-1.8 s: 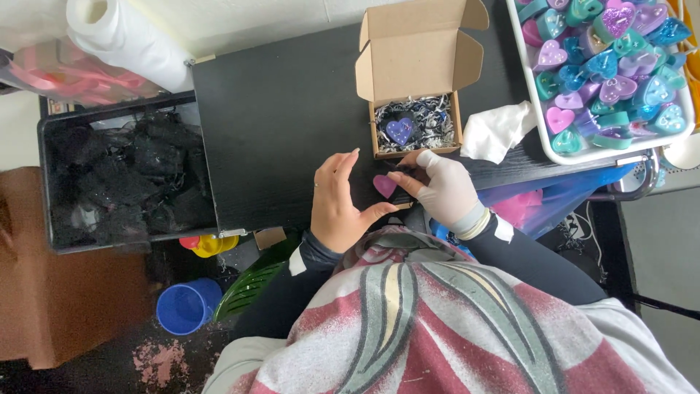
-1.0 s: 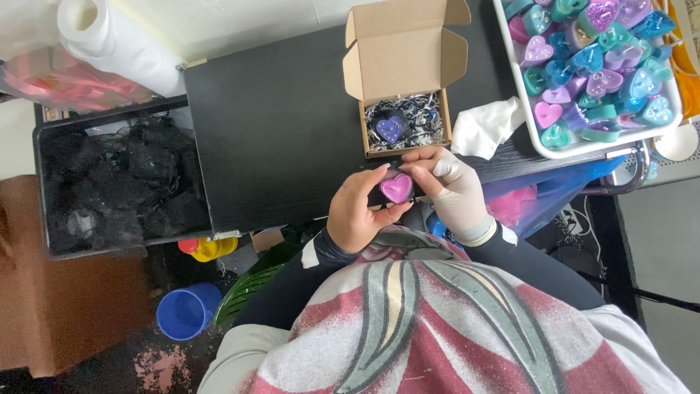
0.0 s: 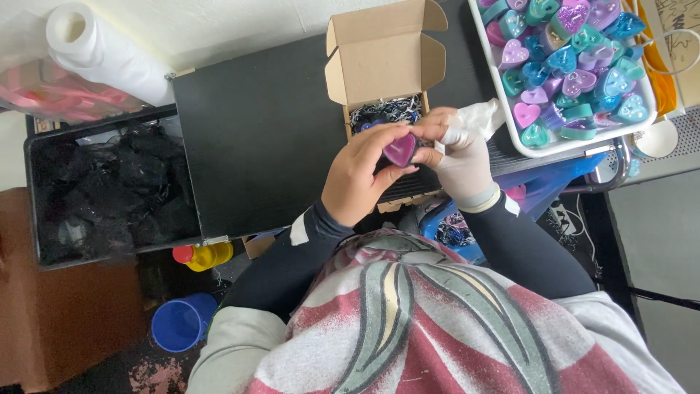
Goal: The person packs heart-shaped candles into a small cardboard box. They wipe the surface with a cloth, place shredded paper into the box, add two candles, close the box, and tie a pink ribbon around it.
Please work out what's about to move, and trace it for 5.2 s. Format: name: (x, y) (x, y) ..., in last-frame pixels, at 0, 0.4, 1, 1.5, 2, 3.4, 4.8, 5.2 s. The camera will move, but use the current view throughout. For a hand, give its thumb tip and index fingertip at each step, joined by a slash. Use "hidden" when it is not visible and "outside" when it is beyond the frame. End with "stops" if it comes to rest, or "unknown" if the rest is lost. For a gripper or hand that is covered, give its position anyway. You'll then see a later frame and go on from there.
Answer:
pink heart candle in black mesh: (400, 149) (397, 114) (408, 132) (403, 135) (399, 137) (409, 139) stops
small brown cardboard box: (386, 109) (386, 109) (386, 109) (386, 109) (386, 109) (396, 126) (397, 136) (392, 140)
purple glitter heart candle: (371, 127) hidden hidden hidden hidden (387, 147) (384, 154) (378, 151)
left hand: (412, 170)/(405, 129) (410, 134)/(400, 95) (412, 145)/(411, 114) (402, 153)/(408, 124) (400, 154)/(401, 124) (386, 158)/(385, 133) (389, 184)/(351, 118) (381, 181)/(348, 116)
right hand: (409, 159)/(411, 133) (414, 130)/(420, 100) (413, 166)/(418, 156) (411, 168)/(417, 157) (403, 152)/(411, 126) (406, 159)/(410, 130) (409, 185)/(437, 104) (412, 188)/(435, 120)

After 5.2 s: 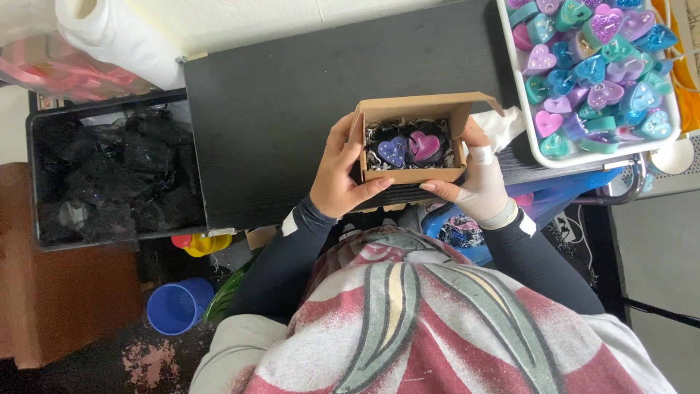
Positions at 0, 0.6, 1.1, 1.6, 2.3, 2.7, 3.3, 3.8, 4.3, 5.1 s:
small brown cardboard box: (413, 142) (416, 151) (402, 154) (396, 160) (415, 157) (412, 145) (417, 148) (420, 146) (415, 141) (415, 141)
pink ribbon: hidden hidden hidden hidden hidden hidden hidden (503, 225) (497, 223) (449, 189)
left hand: (393, 182)/(364, 112) (387, 193)/(373, 129) (388, 181)/(343, 121) (381, 179)/(357, 142) (406, 202)/(387, 133) (419, 181)/(398, 110) (428, 182)/(404, 112) (430, 183)/(408, 115) (428, 190)/(393, 116) (372, 195)/(382, 205)
right hand: (424, 190)/(454, 123) (426, 191)/(451, 140) (470, 171)/(468, 109) (435, 192)/(440, 149) (451, 201)/(464, 139) (529, 199)/(532, 201) (496, 220)/(499, 213) (518, 220)/(518, 212) (504, 231)/(500, 216) (525, 177)/(522, 158)

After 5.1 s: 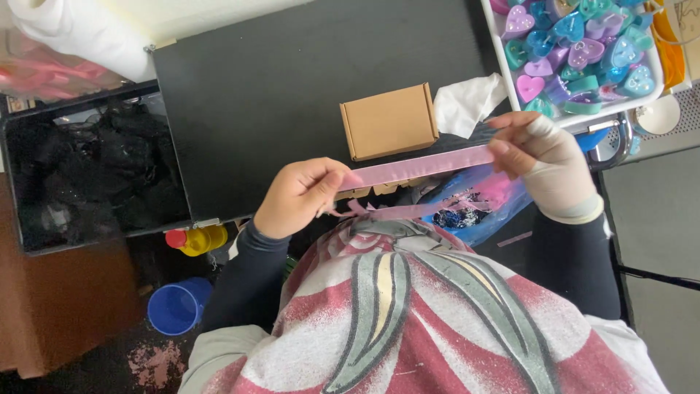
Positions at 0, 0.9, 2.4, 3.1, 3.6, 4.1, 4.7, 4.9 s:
small brown cardboard box: (388, 121) (388, 121) (365, 167) (356, 154) (349, 148) (348, 156) stops
pink ribbon: (419, 167) (312, 193) (395, 151) (320, 192) (354, 163) (392, 146) (397, 140) (405, 141)
left hand: (340, 179)/(353, 189) (297, 191)/(307, 190) (332, 169)/(343, 144) (328, 155)/(281, 122) (370, 174)/(342, 84) (389, 199)/(356, 99) (378, 205)/(390, 148) (379, 206)/(388, 144)
right hand: (495, 150)/(490, 131) (428, 157)/(431, 102) (397, 134)/(382, 92) (360, 173)/(362, 132) (361, 177)/(358, 142) (402, 115)/(376, 124) (446, 84)/(396, 113) (466, 87)/(413, 106)

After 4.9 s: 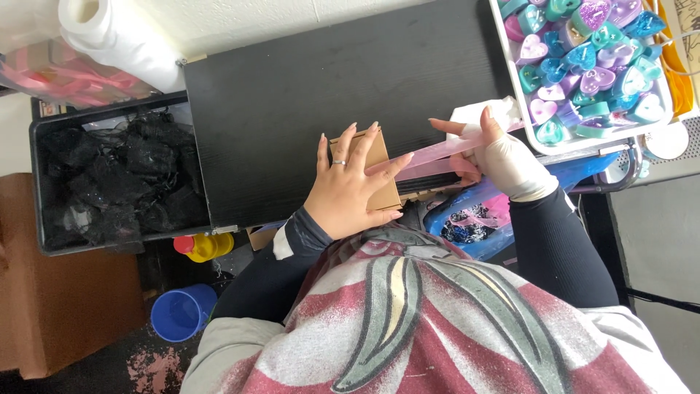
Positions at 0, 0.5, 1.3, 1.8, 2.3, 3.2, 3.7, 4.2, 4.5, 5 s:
small brown cardboard box: (366, 172) (368, 173) (371, 172) (369, 168) (375, 171) (404, 167) (404, 169) (432, 180) (454, 179) (414, 192)
pink ribbon: (429, 155) (433, 156) (434, 173) (415, 173) (383, 182) (399, 173) (399, 176) (436, 187) (459, 183) (425, 197)
left hand: (399, 217)/(411, 158) (398, 215)/(412, 158) (405, 217)/(408, 157) (404, 187)/(406, 152) (388, 168)/(380, 126) (372, 169)/(382, 143) (380, 166)/(383, 141) (353, 192)/(371, 181) (341, 217)/(364, 211) (341, 178)/(382, 202)
right hand: (493, 107)/(436, 122) (512, 100)/(447, 118) (502, 179)/(513, 93) (360, 222)/(330, 172) (389, 160)/(392, 126) (418, 183)/(438, 200) (432, 183)/(435, 203) (476, 184)/(480, 202) (507, 177)/(508, 194) (465, 186)/(462, 197)

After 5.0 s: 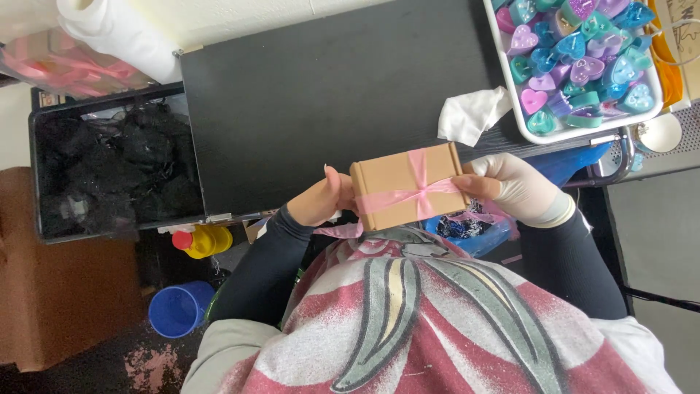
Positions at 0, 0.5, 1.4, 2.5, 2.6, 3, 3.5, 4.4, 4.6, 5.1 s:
small brown cardboard box: (410, 187) (381, 186) (381, 189) (380, 162) (380, 165) stops
pink ribbon: (421, 192) (386, 191) (384, 195) (385, 161) (385, 161) (383, 158) (375, 161) (370, 165) (369, 165) (382, 162)
left hand: (336, 173)/(378, 198) (323, 183)/(360, 166) (323, 173)/(365, 167) (364, 154)/(346, 115) (366, 155)/(345, 112) (368, 149)/(337, 105) (393, 208)/(365, 203) (336, 139)/(323, 137) (362, 175)/(343, 171) (382, 169)/(369, 151)
right hand: (461, 180)/(458, 191) (439, 182)/(428, 180) (437, 194)/(403, 175) (417, 169)/(439, 170) (411, 170)/(432, 171) (411, 162)/(423, 170) (396, 165)/(405, 169) (398, 166)/(410, 175) (399, 165)/(410, 173) (416, 162)/(413, 169)

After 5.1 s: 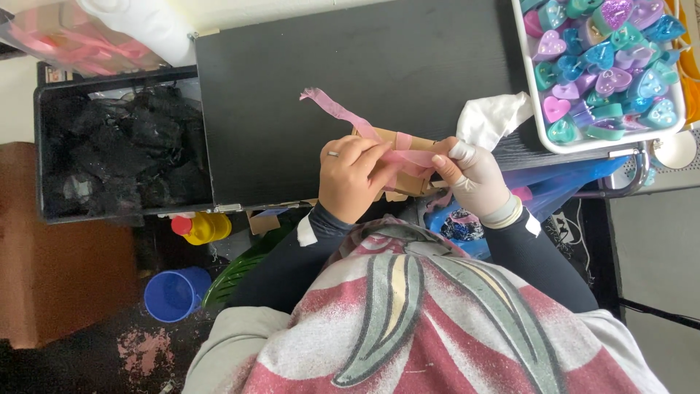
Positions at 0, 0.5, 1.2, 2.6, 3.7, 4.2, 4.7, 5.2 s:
small brown cardboard box: (392, 162) (391, 158) (389, 158) (402, 150) (425, 162) (425, 160) (418, 155) (417, 154)
pink ribbon: (398, 158) (404, 160) (403, 153) (403, 159) (415, 168) (410, 166) (406, 162) (416, 161)
left hand: (398, 165)/(387, 146) (389, 167)/(411, 135) (392, 152)/(410, 118) (412, 189)/(388, 162) (347, 179)/(334, 189) (376, 200)/(361, 193) (383, 187)/(384, 188) (410, 172)/(420, 166)
right hand: (433, 161)/(428, 168) (432, 173)/(425, 178) (400, 193)/(421, 165) (416, 173)/(436, 148) (457, 175)/(440, 169) (453, 174)/(416, 157) (448, 177)/(412, 156) (447, 179)/(433, 165)

